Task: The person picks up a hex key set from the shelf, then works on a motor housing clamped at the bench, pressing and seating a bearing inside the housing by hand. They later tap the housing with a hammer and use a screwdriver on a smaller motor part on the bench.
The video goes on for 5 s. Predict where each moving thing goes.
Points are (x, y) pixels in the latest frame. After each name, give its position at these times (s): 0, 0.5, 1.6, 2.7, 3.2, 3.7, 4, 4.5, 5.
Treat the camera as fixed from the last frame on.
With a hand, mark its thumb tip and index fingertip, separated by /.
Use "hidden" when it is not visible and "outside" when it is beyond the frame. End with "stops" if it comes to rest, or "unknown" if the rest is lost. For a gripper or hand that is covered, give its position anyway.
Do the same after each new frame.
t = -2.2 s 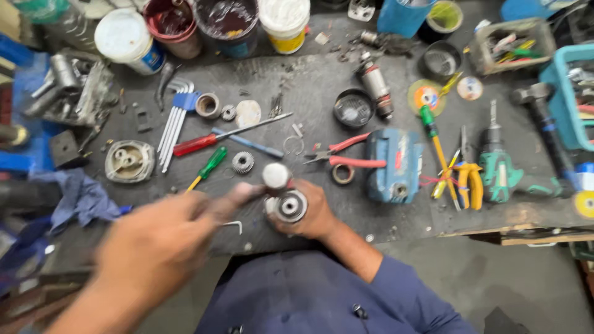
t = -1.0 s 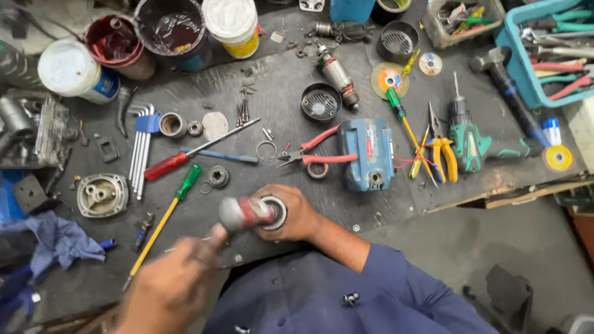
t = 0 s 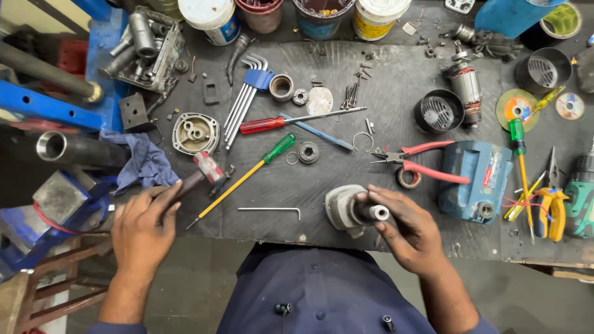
silver gear housing with spindle: (353, 209) (358, 208) (366, 209) (366, 209) (364, 210) (366, 207) (371, 207) (364, 208) (370, 205)
thin metal circlip ring: (363, 142) (363, 142) (365, 156) hidden hidden hidden hidden hidden hidden
left hand: (177, 205)/(178, 182) (265, 81)/(277, 59) (359, 164)/(356, 150) (351, 170)/(350, 168) (355, 203)/(357, 185) (355, 218)/(358, 206) (345, 220)/(360, 207) (255, 212)/(262, 193) (272, 221)/(277, 208)
right hand: (374, 223)/(372, 194) (388, 225)/(395, 207) (430, 238)/(447, 224) (420, 210)/(422, 193) (373, 232)/(376, 197) (387, 215)/(386, 207) (401, 222)/(388, 210) (371, 238)/(425, 214) (356, 208)/(374, 183)

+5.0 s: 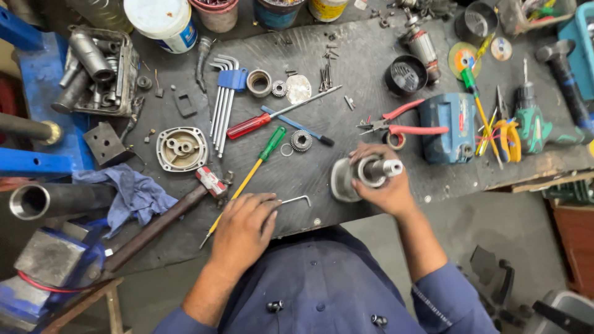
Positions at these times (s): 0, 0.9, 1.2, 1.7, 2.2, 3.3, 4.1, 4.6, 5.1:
silver gear housing with spindle: (360, 176) (343, 181) (343, 181) (343, 181) (343, 181) (348, 182) (341, 183) stops
red-handled circlip pliers: (396, 122) (396, 122) (396, 122) (396, 122) (398, 107) (455, 148) (443, 148) (440, 147) (433, 146)
single long silver hex key: (291, 200) (291, 200) (279, 195) stops
left hand: (273, 217)/(275, 204) (249, 216)/(242, 208) (252, 208)/(243, 207) (280, 205)/(266, 209) (311, 212)/(295, 211) (357, 181)/(354, 157) (350, 194)/(345, 165) stops
right hand: (349, 182)/(359, 155) (374, 188)/(372, 180) (376, 182)/(375, 174) (388, 189)/(407, 173) (399, 117)/(408, 103) (526, 150)/(490, 94) (468, 173)/(437, 121) (446, 176)/(412, 121) (443, 175)/(409, 118)

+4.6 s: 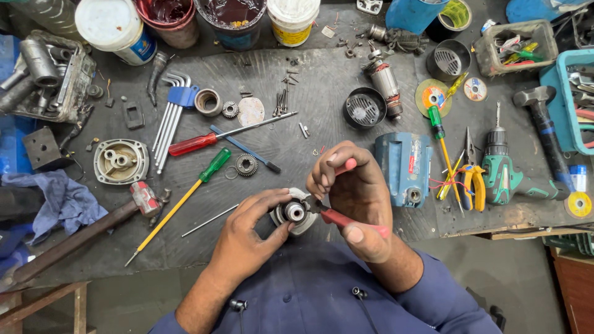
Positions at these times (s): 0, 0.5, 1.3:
right hand: (351, 230)/(333, 163) (346, 229)/(332, 160) (336, 228)/(328, 159)

